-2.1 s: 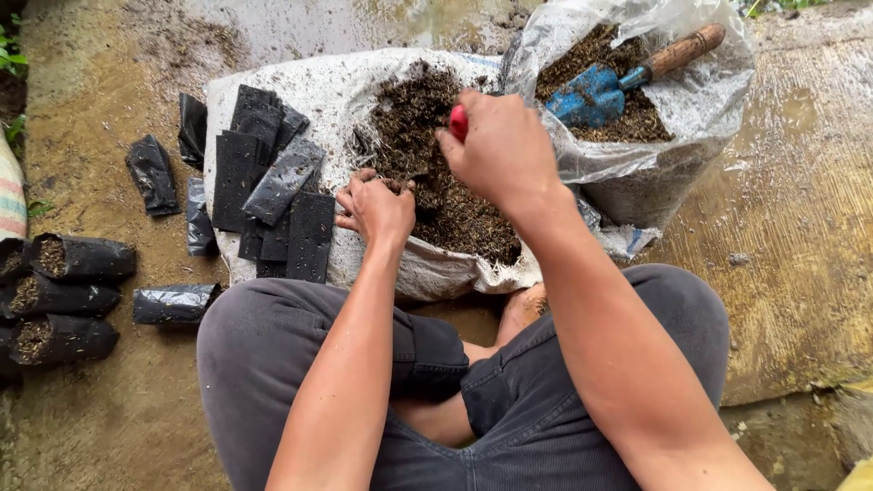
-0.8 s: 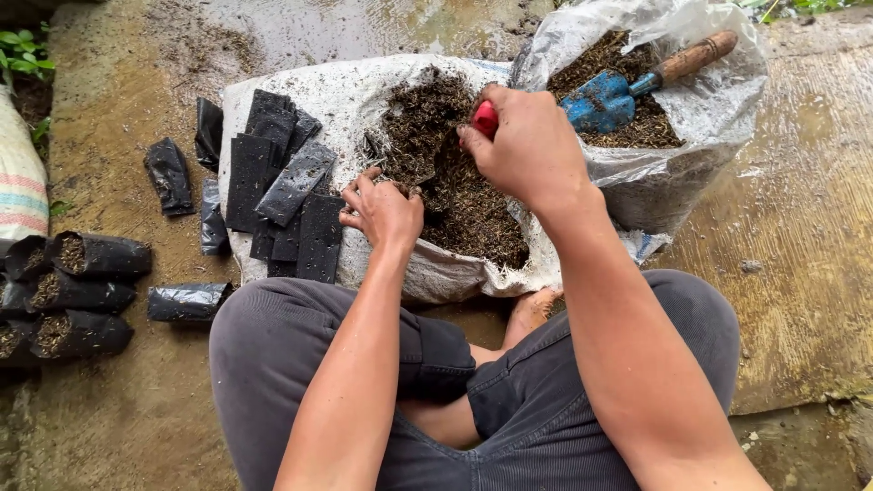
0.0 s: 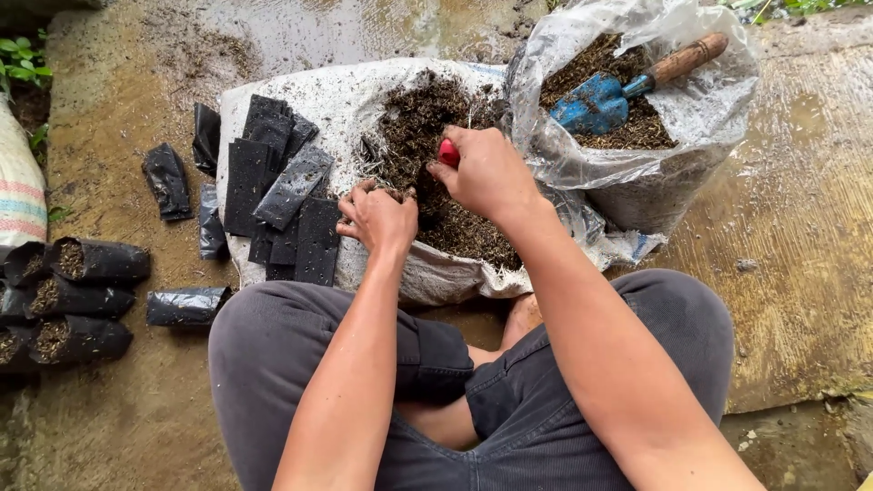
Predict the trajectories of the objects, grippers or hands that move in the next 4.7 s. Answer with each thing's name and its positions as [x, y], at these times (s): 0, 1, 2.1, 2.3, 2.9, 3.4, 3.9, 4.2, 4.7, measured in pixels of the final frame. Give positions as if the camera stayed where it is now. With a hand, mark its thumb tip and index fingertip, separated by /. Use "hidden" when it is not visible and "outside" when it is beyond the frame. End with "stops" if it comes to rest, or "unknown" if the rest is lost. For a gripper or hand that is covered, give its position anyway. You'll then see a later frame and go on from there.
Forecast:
small trowel with red handle: [443, 158] [467, 157] [452, 177] [462, 174] [511, 156] [477, 177] [458, 158] [461, 154] [486, 139]
right hand: [437, 168]/[446, 164] [480, 165]/[482, 159] [463, 179]/[464, 181] [479, 175]/[479, 181] [550, 139]/[553, 145] [486, 177]/[492, 179] [462, 169]/[469, 158] [465, 156]/[468, 152] [493, 137]/[504, 132]

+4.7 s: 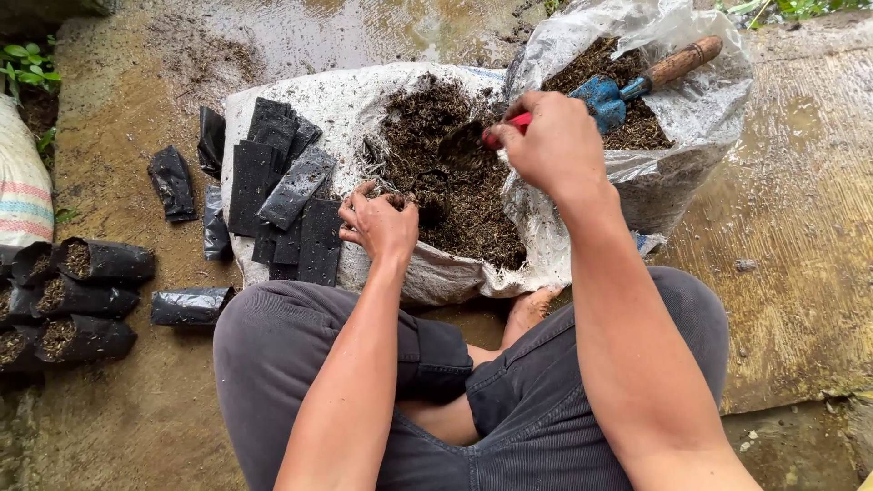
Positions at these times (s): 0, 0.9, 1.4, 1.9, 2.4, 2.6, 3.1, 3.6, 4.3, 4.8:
small trowel with red handle: [486, 138] hidden hidden hidden hidden hidden hidden [485, 214] stops
black plastic seedling bag: [428, 203] [436, 205] [437, 211] [438, 218] [435, 211] [441, 197] [440, 203] [438, 206] [413, 193] [299, 171]
left hand: [413, 204]/[404, 207] [412, 206]/[405, 208] [415, 203]/[410, 205] [416, 209]/[413, 209] [416, 213]/[406, 206] [439, 228]/[411, 186] [444, 236]/[421, 196] [455, 231]/[426, 195] [436, 212]/[403, 176] [348, 198]/[327, 151]
right hand: [493, 135]/[504, 131] [452, 183]/[469, 194] [455, 192]/[457, 195] [454, 206]/[454, 212] [451, 209]/[455, 220] [466, 192]/[469, 205] [463, 197]/[468, 200] [464, 201]/[464, 211] [451, 182]/[454, 183] [350, 165]/[382, 147]

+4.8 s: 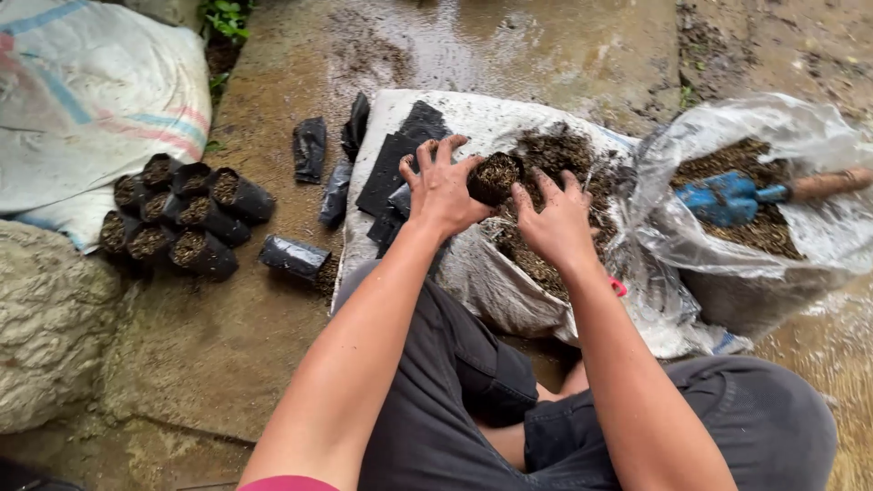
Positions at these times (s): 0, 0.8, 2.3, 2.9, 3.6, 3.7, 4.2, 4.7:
black plastic seedling bag: [495, 179] [336, 146] [343, 152] stops
black plastic seedling bag: [336, 192] [336, 192] [336, 192] [330, 205] [348, 158] [382, 122] [579, 167] [579, 226]
left hand: [486, 210]/[480, 165] [353, 160]/[321, 135] [333, 175]/[326, 132] [326, 218]/[310, 217] [333, 158]/[325, 154] [371, 147]/[362, 134] [533, 190]/[524, 167] [581, 226]/[573, 215]
right hand: [512, 184]/[534, 177] [361, 154]/[376, 117] [387, 196]/[383, 180] [385, 196]/[382, 182] [383, 185]/[389, 165] [409, 149]/[420, 137] [589, 180]/[600, 168] [584, 241]/[584, 232]

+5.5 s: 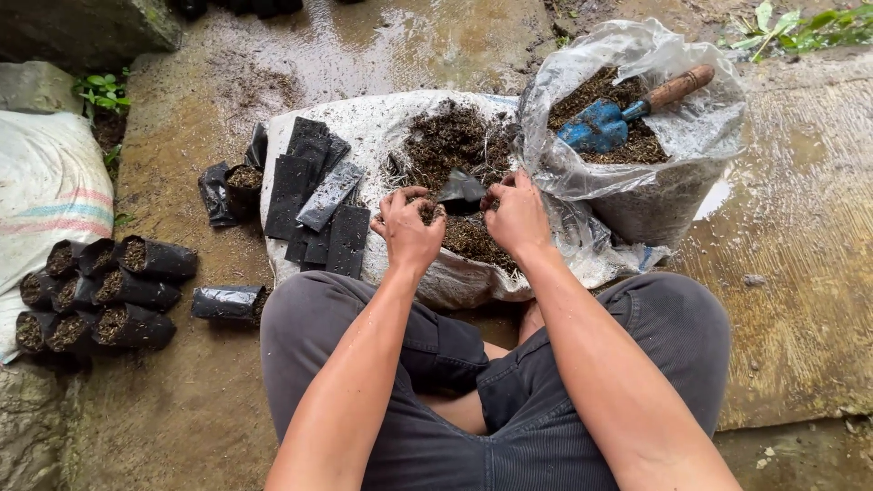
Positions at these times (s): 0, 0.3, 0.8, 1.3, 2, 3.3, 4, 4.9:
small trowel with red handle: [497, 223] [497, 223] [497, 223] [497, 223] [497, 223] [505, 197] [500, 235] [530, 245]
black plastic seedling bag: [461, 192] [465, 196] [468, 202] [456, 218] [447, 216] stops
right hand: [491, 211]/[488, 201] [472, 215]/[492, 190] [495, 205]/[492, 206] [472, 220]/[486, 209] [513, 183]/[519, 181] [518, 198]/[520, 206] [505, 247]/[511, 251] [536, 246]/[553, 235]

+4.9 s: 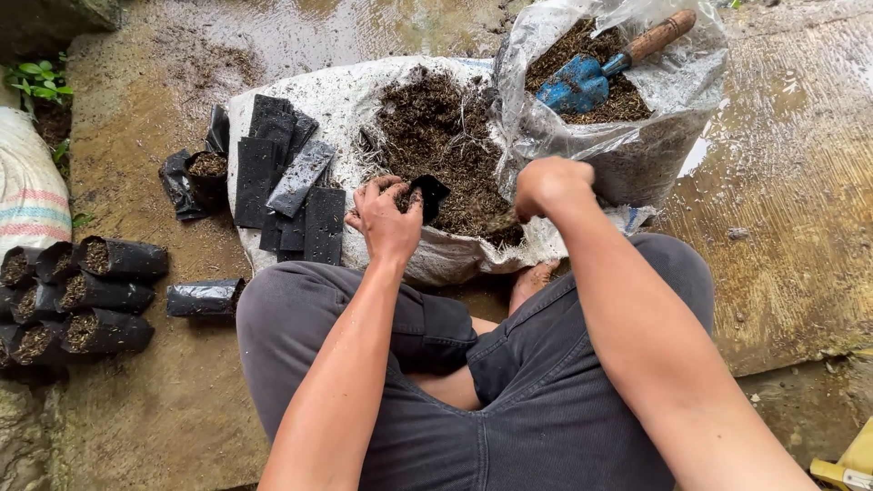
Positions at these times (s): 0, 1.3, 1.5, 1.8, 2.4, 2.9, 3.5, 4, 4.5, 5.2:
small trowel with red handle: [514, 214] [477, 212] [461, 207] [464, 193] [462, 214] [442, 212] [461, 191] [476, 207] [483, 194] hidden
black plastic seedling bag: [427, 195] [429, 193] [432, 193] [425, 190] [417, 180] [412, 187] [400, 172] [402, 180] [406, 187] [412, 188]
left hand: [421, 187]/[411, 192] [422, 186]/[415, 189] [421, 196]/[412, 191] [416, 193]/[402, 188] [407, 179]/[401, 186] [406, 182]/[396, 185] [390, 187]/[384, 191] [391, 187]/[385, 189] [396, 190]/[390, 191] [400, 190]/[393, 190]
right hand: [521, 215]/[538, 202] [484, 211]/[493, 213] [465, 208]/[473, 213] [473, 193]/[481, 199] [470, 206]/[478, 214] [441, 204]/[455, 226] [479, 185]/[479, 203] [482, 202]/[499, 213] [499, 214]/[507, 223] [481, 221]/[507, 205]

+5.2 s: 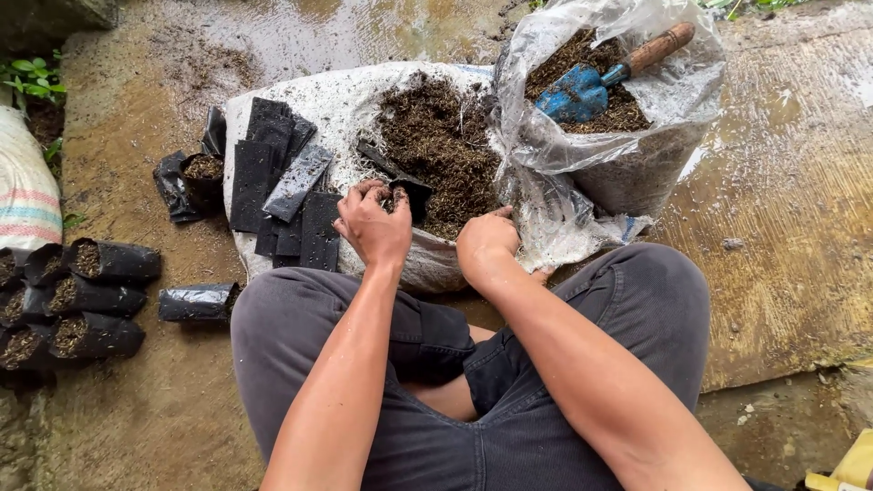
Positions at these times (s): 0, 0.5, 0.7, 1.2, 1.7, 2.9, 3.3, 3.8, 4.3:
small trowel with red handle: hidden hidden hidden [482, 168] [489, 205] [474, 208] [485, 190] [489, 180] [484, 181]
left hand: [399, 196]/[392, 197] [399, 197]/[395, 202] [402, 195]/[398, 201] [402, 198]/[394, 202] [402, 194]/[385, 192] [409, 193]/[405, 205] [416, 182]/[406, 197] [407, 187]/[404, 181] [406, 179]/[402, 176]
right hand: [480, 228]/[506, 212] [495, 212]/[517, 208] [492, 208]/[507, 200] [481, 208]/[487, 202] [491, 217]/[506, 221] [480, 209]/[487, 223] [493, 198]/[503, 209] [503, 184]/[507, 204] [495, 177]/[499, 201]

